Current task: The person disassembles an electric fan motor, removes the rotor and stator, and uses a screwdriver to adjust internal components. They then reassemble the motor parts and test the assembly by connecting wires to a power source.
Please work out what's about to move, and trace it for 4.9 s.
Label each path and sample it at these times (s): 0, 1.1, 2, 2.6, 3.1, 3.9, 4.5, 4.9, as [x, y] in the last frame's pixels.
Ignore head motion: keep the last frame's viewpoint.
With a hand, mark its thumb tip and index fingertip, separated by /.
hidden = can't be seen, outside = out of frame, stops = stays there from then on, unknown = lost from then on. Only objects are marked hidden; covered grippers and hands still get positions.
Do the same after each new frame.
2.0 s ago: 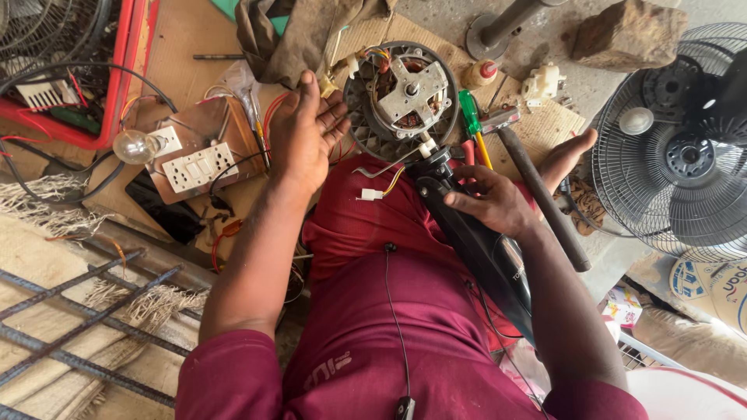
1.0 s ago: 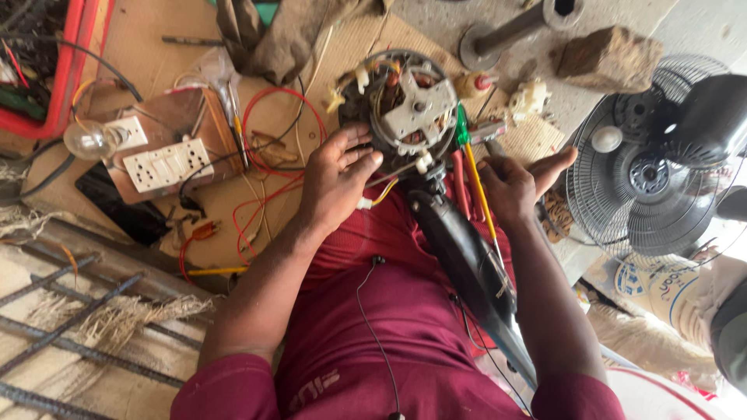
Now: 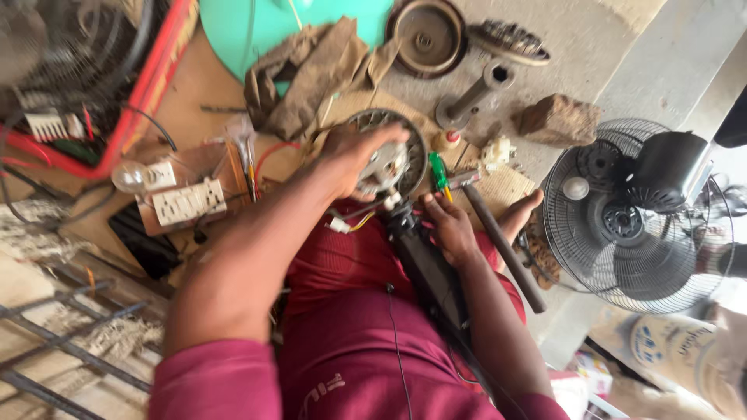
fan motor with black stand column: [383, 166] [460, 209] [400, 169] [396, 168] [389, 156] [425, 165] stops
green-handled screwdriver with yellow shaft: [447, 194] [447, 194] [447, 194] [450, 196] [572, 203] [609, 186] [589, 166] [587, 163]
left hand: [404, 135]/[393, 141] [430, 184]/[452, 144] [396, 144]/[390, 123] [422, 182]/[422, 163] [430, 172]/[423, 138] [427, 198]/[447, 147] [423, 187]/[441, 162] [422, 186]/[440, 162]
right hand: [429, 198]/[420, 201] [479, 261]/[468, 204] [421, 180]/[434, 171] [447, 204]/[453, 201] [545, 194]/[537, 193] [686, 197]/[674, 192] [653, 175]/[664, 161] [659, 169]/[718, 137]

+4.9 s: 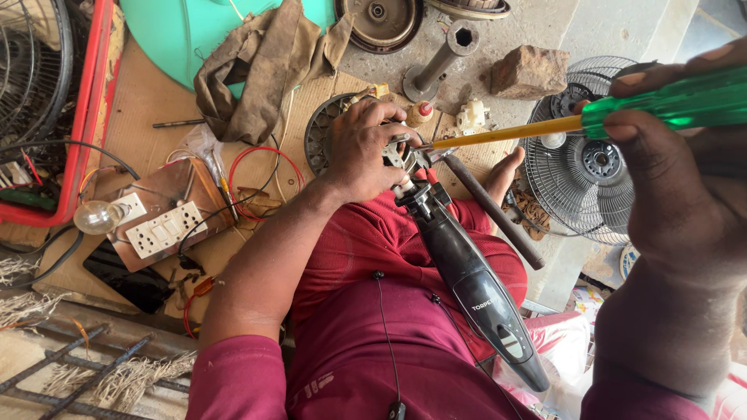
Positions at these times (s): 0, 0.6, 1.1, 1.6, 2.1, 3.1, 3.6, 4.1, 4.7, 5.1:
fan motor with black stand column: [396, 149] [404, 143] [402, 149] [398, 147] [397, 143] [363, 119] stops
green-handled screwdriver with yellow shaft: [560, 125] [602, 134] [541, 154] [549, 121] [584, 98] [549, 93] [553, 81] [553, 75] stops
left hand: [399, 173]/[412, 146] [410, 156]/[407, 117] [411, 163]/[408, 127] [411, 165]/[410, 124] [416, 169]/[409, 125] [504, 128]/[499, 93] [492, 130]/[491, 96] [487, 126]/[486, 81] [481, 121]/[489, 95] [487, 127]/[489, 88]
right hand: [631, 120]/[685, 78] [611, 105]/[661, 58] [615, 75]/[666, 28] [632, 33]/outside [652, 46]/outside [526, 118]/[545, 66] [509, 106]/[533, 76] [510, 95]/[538, 58] [512, 105]/[543, 61] [504, 105]/[541, 61]

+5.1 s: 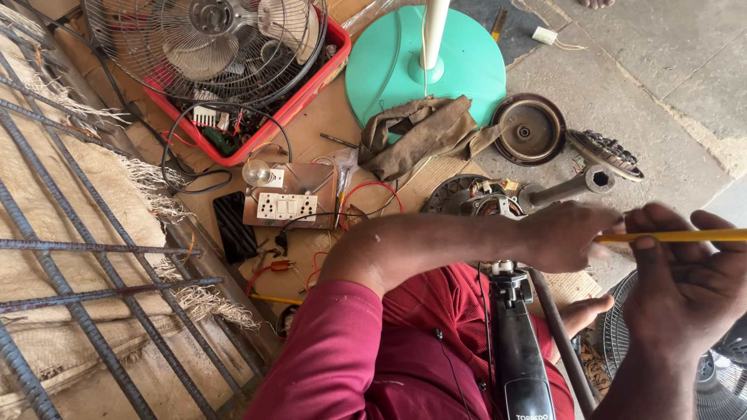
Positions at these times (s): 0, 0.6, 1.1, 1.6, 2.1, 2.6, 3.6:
green-handled screwdriver with yellow shaft: [706, 236] [700, 220] [695, 230] [737, 253] [715, 254] outside [623, 384]
left hand: [609, 261]/[624, 231] [597, 251]/[599, 229] [586, 254]/[598, 234] [595, 262]/[596, 243] [571, 268]/[564, 241] [543, 248]/[536, 245] [537, 231]/[510, 235]
right hand: [647, 240]/[696, 222] [624, 233]/[665, 212] [618, 232]/[660, 216] [616, 246]/[666, 225] [614, 242]/[654, 224] [662, 290]/[726, 283] [609, 368]/[625, 372]

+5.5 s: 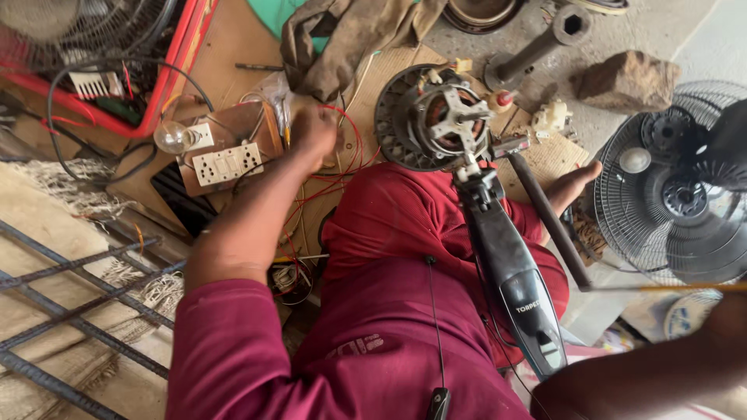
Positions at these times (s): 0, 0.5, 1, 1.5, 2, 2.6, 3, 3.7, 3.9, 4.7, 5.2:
green-handled screwdriver with yellow shaft: hidden hidden [660, 113] [586, 84] [518, 86] [491, 128] [483, 89] [463, 93] [454, 88] [551, 36] [569, 61]
left hand: [330, 114]/[336, 118] [347, 148]/[335, 151] [447, 139]/[410, 105] [443, 139]/[406, 108] [443, 139]/[409, 110] [445, 136]/[402, 110] [447, 134]/[411, 108] [440, 134]/[412, 108] [436, 127]/[408, 100] [445, 125]/[428, 94] [452, 125]/[439, 97]

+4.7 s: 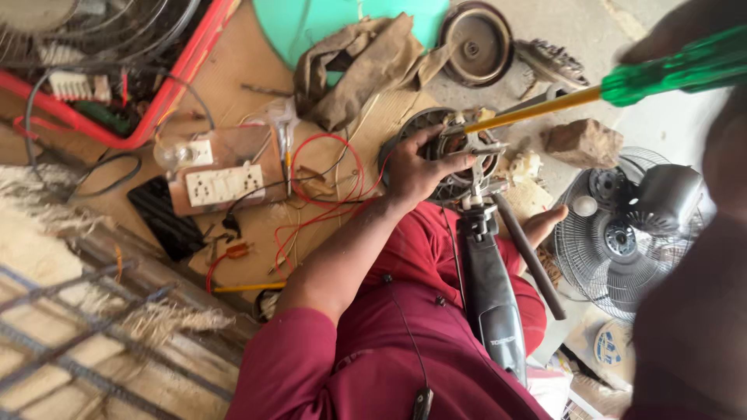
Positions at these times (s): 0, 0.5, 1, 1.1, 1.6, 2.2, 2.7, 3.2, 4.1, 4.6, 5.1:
fan motor with black stand column: [461, 149] [472, 149] [479, 148] [482, 143] [481, 145] [479, 139] [477, 142] stops
green-handled screwdriver with yellow shaft: [580, 97] [582, 117] [623, 117] [580, 134] [574, 97] [588, 84] [586, 89] [576, 114] [568, 127] [580, 123] [570, 125]
right hand: [653, 106]/[636, 93] [676, 150]/[652, 139] outside outside outside outside outside [708, 94]/[690, 64] [656, 175]/[638, 161] [648, 179]/[632, 165] [640, 191]/[626, 179]

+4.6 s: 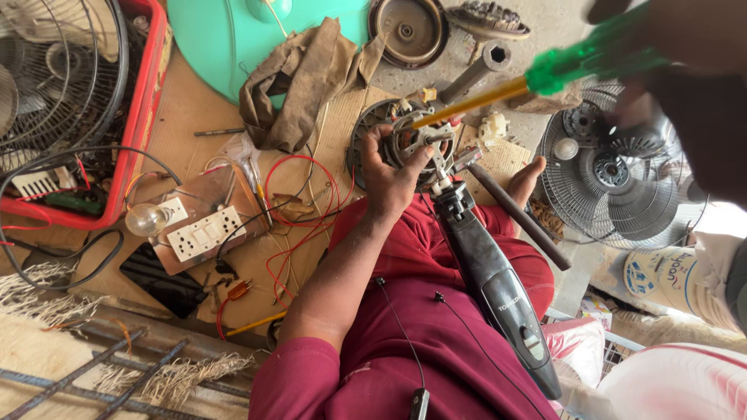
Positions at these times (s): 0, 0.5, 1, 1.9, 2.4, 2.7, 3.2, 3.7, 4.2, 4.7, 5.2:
fan motor with black stand column: [423, 140] [421, 138] [424, 137] [423, 137] [420, 137] [424, 137] [484, 157] stops
green-handled screwdriver with yellow shaft: [514, 89] [508, 92] [533, 91] [532, 96] [515, 119] [531, 101] [530, 111] [512, 114] [494, 121] stops
left hand: [429, 148]/[394, 129] [428, 148]/[393, 129] [427, 148]/[393, 129] [427, 148]/[393, 129] [426, 148]/[392, 128] [428, 148]/[393, 129] [454, 142]/[457, 95] [499, 128]/[505, 102] [475, 121]/[513, 95] [498, 134]/[488, 115] [473, 131]/[475, 115]
right hand: [592, 126]/[577, 115] [591, 139]/[578, 130] [628, 77]/[598, 86] [572, 145]/[558, 132] [588, 131]/[574, 120] [602, 131]/[583, 121] [598, 111]/[569, 110] [549, 125]/[539, 121] [566, 141]/[546, 138] [553, 138]/[562, 126] [537, 160]/[569, 76]

